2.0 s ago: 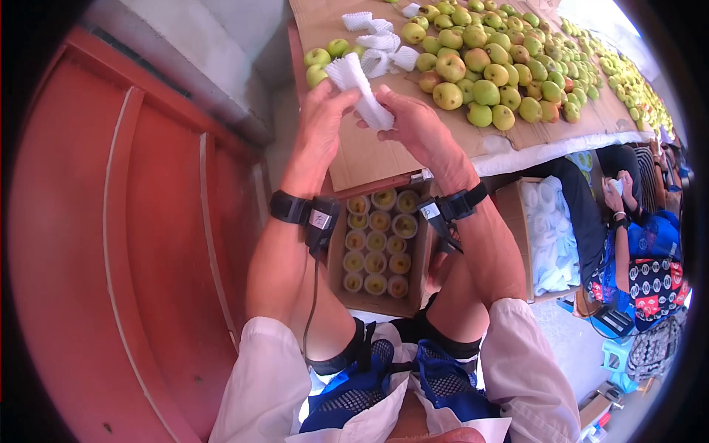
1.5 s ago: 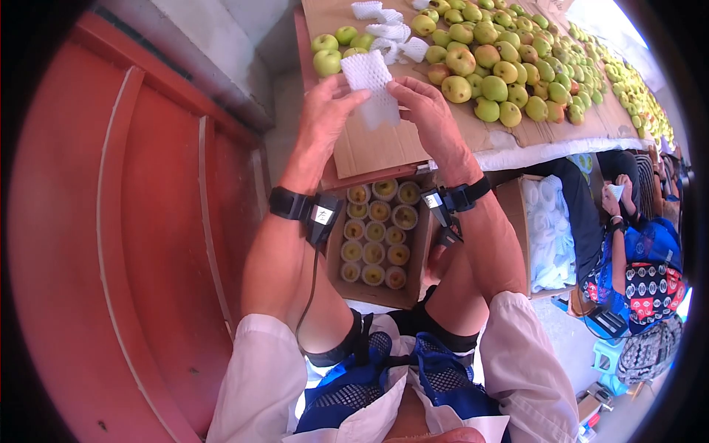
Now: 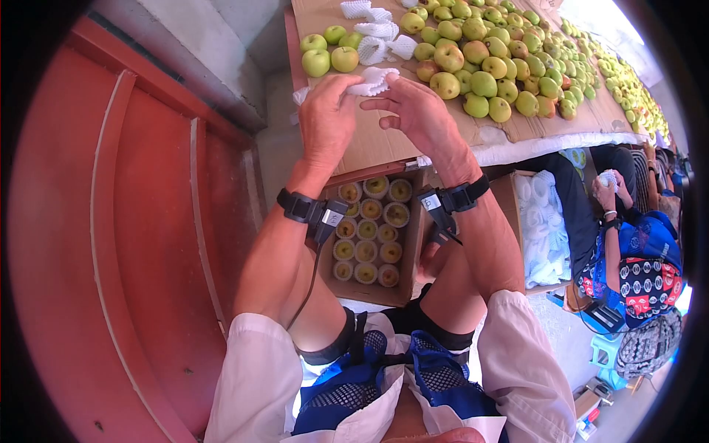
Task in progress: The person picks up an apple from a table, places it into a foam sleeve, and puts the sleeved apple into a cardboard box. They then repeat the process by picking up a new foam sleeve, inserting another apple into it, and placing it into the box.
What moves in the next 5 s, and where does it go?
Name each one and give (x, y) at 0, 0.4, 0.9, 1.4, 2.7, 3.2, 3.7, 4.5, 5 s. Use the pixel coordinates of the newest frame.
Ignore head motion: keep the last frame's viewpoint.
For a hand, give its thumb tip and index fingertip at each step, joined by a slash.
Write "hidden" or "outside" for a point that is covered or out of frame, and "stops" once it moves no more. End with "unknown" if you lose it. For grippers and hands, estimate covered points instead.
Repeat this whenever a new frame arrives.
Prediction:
white foam net sleeve: (371, 82) (385, 89) (385, 78) (382, 91) (393, 97) (390, 101) (380, 97) (382, 105) (351, 94)
left hand: (352, 95)/(359, 81) (366, 107)/(379, 84) (387, 96)/(376, 71) (369, 91)/(373, 81) (361, 91)/(368, 87) (362, 93)/(372, 91) (355, 91)/(364, 86) (366, 101)/(371, 92) (338, 78)/(352, 68)
right hand: (394, 76)/(373, 83) (400, 88)/(387, 80) (388, 94)/(390, 76) (394, 91)/(387, 86) (421, 77)/(401, 78) (411, 83)/(393, 85) (406, 86)/(393, 87) (401, 88)/(396, 87) (389, 92)/(381, 85)

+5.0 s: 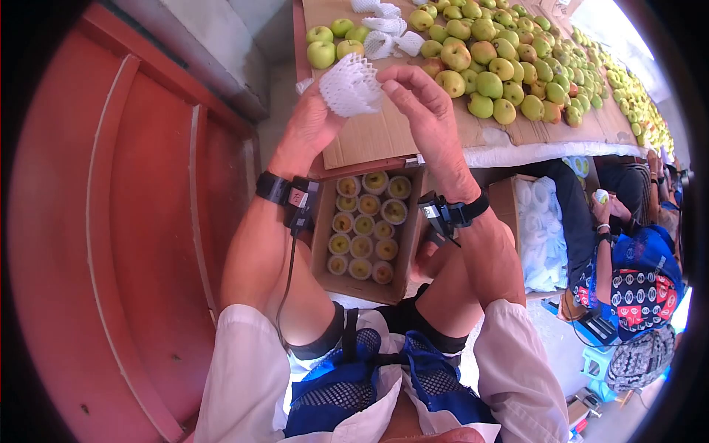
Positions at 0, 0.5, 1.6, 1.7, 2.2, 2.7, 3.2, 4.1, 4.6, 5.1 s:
white foam net sleeve: (351, 86) (354, 90) (356, 97) (358, 100) (359, 103) (370, 106) (377, 117) (353, 97) (351, 93) (340, 88)
green apple: (489, 84) (489, 84) (489, 84) (489, 84) (489, 84) (489, 84) (489, 84) (489, 84) (482, 71) (450, 70)
left hand: (338, 70)/(354, 61) (345, 78)/(356, 66) (342, 91)/(344, 82) (343, 93)/(344, 83) (346, 105)/(342, 88) (333, 83)/(355, 84) (347, 93)/(374, 98) (334, 85)/(352, 73) (333, 81)/(348, 69) (322, 78)/(335, 66)
right hand: (389, 86)/(382, 79) (380, 96)/(372, 98) (372, 93)/(371, 88) (372, 95)/(371, 84) (376, 96)/(371, 77) (395, 94)/(372, 78) (397, 95)/(378, 80) (479, 76)/(501, 74) (469, 77)/(495, 62) (441, 87)/(459, 53)

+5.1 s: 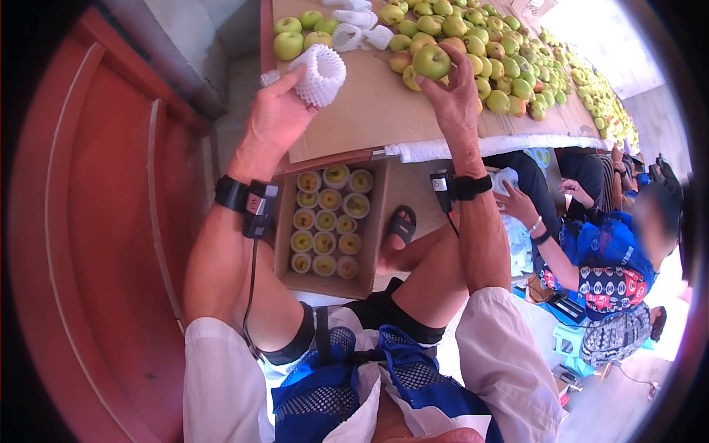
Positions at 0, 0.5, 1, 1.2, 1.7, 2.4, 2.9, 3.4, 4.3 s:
white foam net sleeve: (318, 75) (313, 71) (305, 73) (317, 79) (331, 90) (346, 95) (346, 95) (352, 104) (349, 111)
green apple: (431, 62) (403, 72) (347, 118) (344, 122) (338, 123) (344, 127) stops
left hand: (301, 64)/(314, 53) (294, 60)/(310, 49) (281, 59)/(302, 52) (296, 69)/(311, 59) (314, 77)/(326, 67) (328, 77)/(345, 70) (330, 80)/(345, 71) (340, 84)/(356, 77) (337, 84)/(352, 84)
right hand: (420, 78)/(440, 47) (424, 72)/(399, 66) (348, 132)/(349, 100) (347, 138)/(346, 103) (344, 138)/(344, 104) (370, 95)/(353, 96) (369, 84)/(356, 88) (375, 97)/(367, 102) (370, 112)/(363, 114)

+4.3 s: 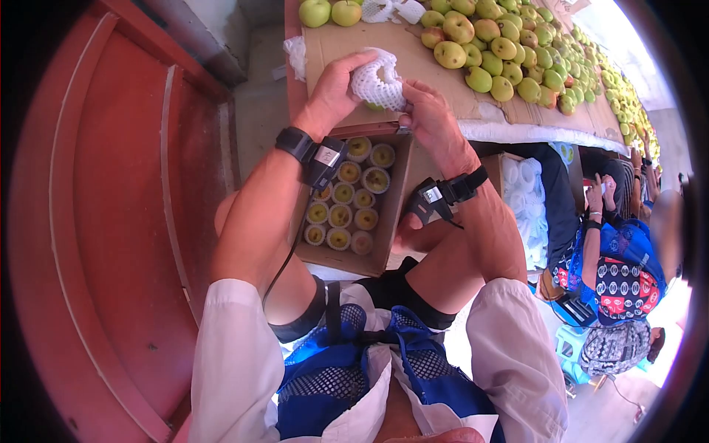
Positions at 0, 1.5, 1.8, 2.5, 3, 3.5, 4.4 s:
white foam net sleeve: (379, 81) (376, 92) (376, 92) (383, 84) (390, 76) (395, 69) (406, 75)
green apple: (376, 97) hidden (377, 89) (384, 78) (390, 69) (400, 64) (411, 73)
left hand: (368, 51)/(383, 53) (361, 69)/(367, 76) (354, 71)/(362, 78) (357, 65)/(365, 73) (360, 60)/(372, 63) (382, 56)/(386, 56) (400, 70)/(407, 64)
right hand: (401, 83)/(392, 85) (393, 94)/(382, 84) (397, 91)/(383, 83) (407, 84)/(394, 76) (418, 69)/(403, 61) (432, 54)/(412, 49) (441, 60)/(426, 58)

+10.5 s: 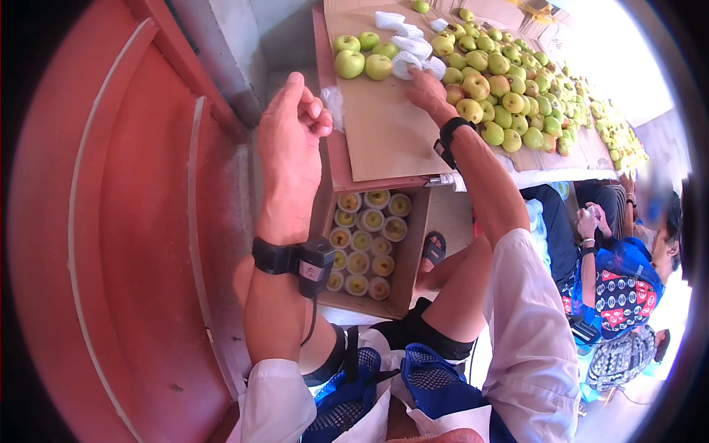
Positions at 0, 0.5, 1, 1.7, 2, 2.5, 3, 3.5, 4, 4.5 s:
white foam net sleeve: (405, 65) (415, 101) (423, 97) (422, 116) (406, 110) (406, 110) (400, 106) (393, 102) (391, 100) (399, 103)
yellow-green apple: (469, 111) (469, 111) (469, 111) (469, 111) (469, 111) (466, 108) (456, 116) (448, 111) (417, 139) (413, 142)
left hand: (298, 77)/(303, 99) (322, 77)/(332, 99) (390, 100)/(394, 110) (396, 101)/(396, 104) (388, 100)/(385, 100) (386, 100)/(384, 100) (385, 96)/(380, 92) (376, 91)/(373, 89) (375, 89)/(373, 85) (376, 88)/(380, 86)
right hand: (414, 89)/(408, 69) (423, 114)/(416, 103) (440, 111)/(433, 106) (427, 129)/(414, 118) (452, 112)/(458, 102) (460, 118)/(483, 106) (452, 123)/(468, 108) (474, 107)/(445, 105) (421, 148)/(424, 122) (418, 146)/(422, 121)

